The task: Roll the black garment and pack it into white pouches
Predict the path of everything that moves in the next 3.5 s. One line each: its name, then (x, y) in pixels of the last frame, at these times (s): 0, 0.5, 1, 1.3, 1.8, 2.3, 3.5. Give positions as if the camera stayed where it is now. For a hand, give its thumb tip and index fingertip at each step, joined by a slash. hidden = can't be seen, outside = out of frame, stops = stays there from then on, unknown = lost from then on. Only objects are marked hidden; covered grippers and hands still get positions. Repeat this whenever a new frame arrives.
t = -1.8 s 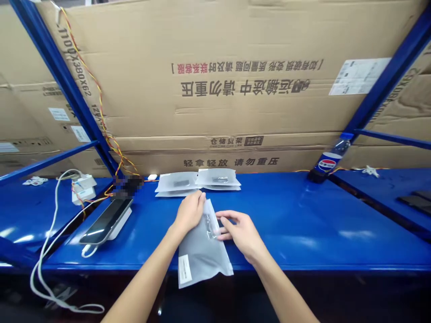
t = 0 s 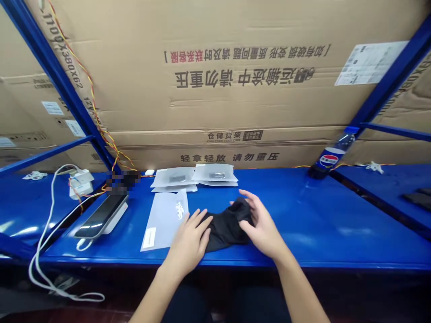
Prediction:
black garment: (228, 227) (226, 229) (229, 216) (233, 239) (230, 237) (231, 226) (231, 226)
left hand: (207, 230)/(214, 218) (191, 229)/(201, 215) (196, 208)/(196, 212) (206, 255)/(204, 259) (212, 204)/(210, 209) (215, 186)/(209, 192) (211, 232)/(223, 227)
right hand: (241, 223)/(239, 194) (252, 212)/(250, 203) (270, 203)/(271, 204) (285, 241)/(277, 235) (261, 216)/(258, 213) (250, 185)/(254, 190) (271, 215)/(277, 218)

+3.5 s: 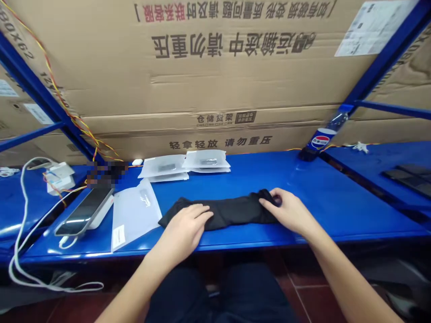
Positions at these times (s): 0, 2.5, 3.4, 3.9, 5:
frosted white pouch: (135, 214) (214, 210) (199, 208) (212, 213) (199, 217)
black garment: (222, 213) (235, 255) hidden hidden hidden
left hand: (202, 221)/(214, 215) (203, 238)/(222, 214) (194, 228)/(212, 216) (186, 239)/(192, 236) (167, 237)/(174, 241)
right hand: (262, 199)/(267, 202) (241, 254)/(230, 238) (196, 219)/(186, 207) (219, 220)/(205, 212) (238, 221)/(227, 220)

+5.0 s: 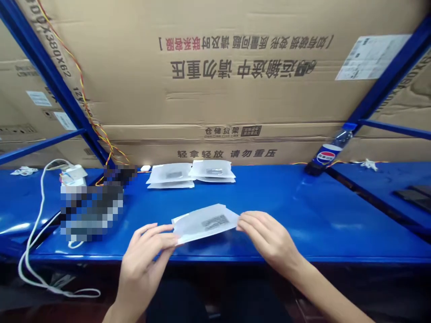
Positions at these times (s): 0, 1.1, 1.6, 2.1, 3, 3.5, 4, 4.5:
frosted white pouch: (205, 223) (263, 174) (259, 172) stops
frosted white pouch: (212, 169) (212, 169) (216, 213) (206, 224) (210, 221) (212, 222) (208, 233) (198, 236)
left hand: (173, 241)/(180, 246) (195, 229)/(197, 223) (227, 251)/(233, 242) (217, 256)/(228, 248) (206, 241)/(198, 249) (218, 228)/(216, 243) (190, 216)/(193, 221) (182, 214)/(179, 221)
right hand: (243, 230)/(232, 229) (235, 176)/(232, 174) (255, 242)/(241, 238) (241, 246)/(228, 248) (243, 206)/(238, 201) (225, 215)/(226, 218) (204, 217)/(204, 215) (197, 216)/(205, 219)

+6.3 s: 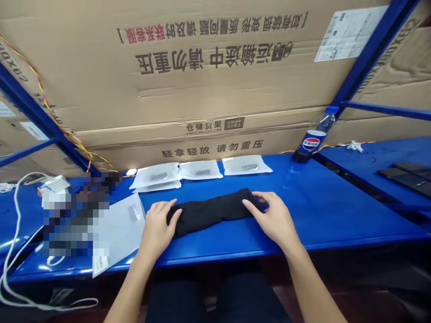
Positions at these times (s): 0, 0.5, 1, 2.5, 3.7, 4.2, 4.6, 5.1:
frosted white pouch: (119, 232) (119, 232) (119, 232) (119, 232) (119, 232) (119, 232) (114, 239) (158, 229)
black garment: (214, 212) (214, 236) (218, 235) (219, 224) (219, 218) (202, 217) (202, 225) (227, 257)
left hand: (177, 209)/(179, 201) (181, 276)/(188, 274) (196, 197)/(196, 202) (163, 225)/(165, 224) (197, 236)/(205, 232) (185, 232)/(197, 228) (146, 216)/(138, 212) (158, 249)/(180, 234)
right hand: (247, 199)/(251, 196) (279, 240)/(272, 239) (249, 190)/(251, 192) (274, 221)/(271, 219) (247, 206)/(258, 208) (194, 226)/(195, 223) (188, 248)/(194, 211) (236, 253)/(213, 233)

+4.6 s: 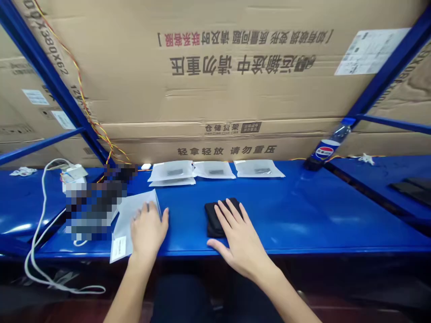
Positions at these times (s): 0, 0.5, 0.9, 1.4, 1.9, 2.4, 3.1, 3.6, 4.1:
frosted white pouch: (135, 224) (181, 217) (224, 212) (219, 205) (222, 215) (219, 216) (249, 154) (256, 163) (256, 163)
frosted white pouch: (214, 170) (214, 170) (214, 170) (214, 170) (214, 170) (214, 170) (214, 170) (214, 170) (210, 216)
black garment: (221, 218) (248, 248) (222, 257) hidden hidden hidden hidden hidden hidden
left hand: (164, 206)/(155, 202) (179, 236)/(199, 224) (210, 240)/(227, 208) (203, 232)/(231, 215) (193, 242)/(204, 231) (189, 236)/(196, 227) (197, 227)/(202, 225) (196, 226)/(201, 225) (225, 243)/(234, 236)
right hand: (207, 238)/(213, 204) (255, 246)/(234, 225) (236, 256)/(219, 242) (214, 219)/(201, 208) (210, 236)/(204, 231) (220, 234)/(216, 233) (262, 163)/(250, 153) (231, 174)/(228, 179) (244, 247)/(230, 238)

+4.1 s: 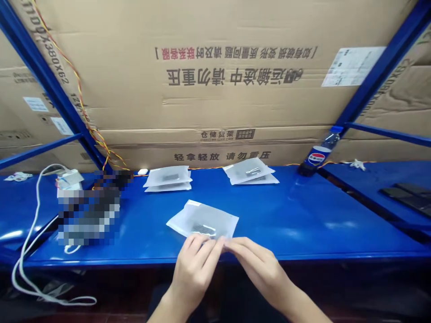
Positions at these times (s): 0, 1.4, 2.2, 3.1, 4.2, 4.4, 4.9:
frosted white pouch: (203, 223) (216, 219) (212, 237) (155, 214) stops
black garment: hidden hidden hidden (247, 217) (230, 216) (225, 219) (234, 243)
left hand: (218, 250)/(227, 243) (217, 234)/(216, 247) (196, 222)/(192, 231) (232, 230)/(237, 223) (193, 212)/(196, 213) (195, 216)/(197, 217) (205, 255)/(204, 255)
right hand: (237, 254)/(223, 245) (243, 231)/(240, 234) (208, 220)/(212, 217) (269, 207)/(268, 208) (269, 201)/(270, 194) (256, 203)/(260, 200) (291, 241)/(283, 232)

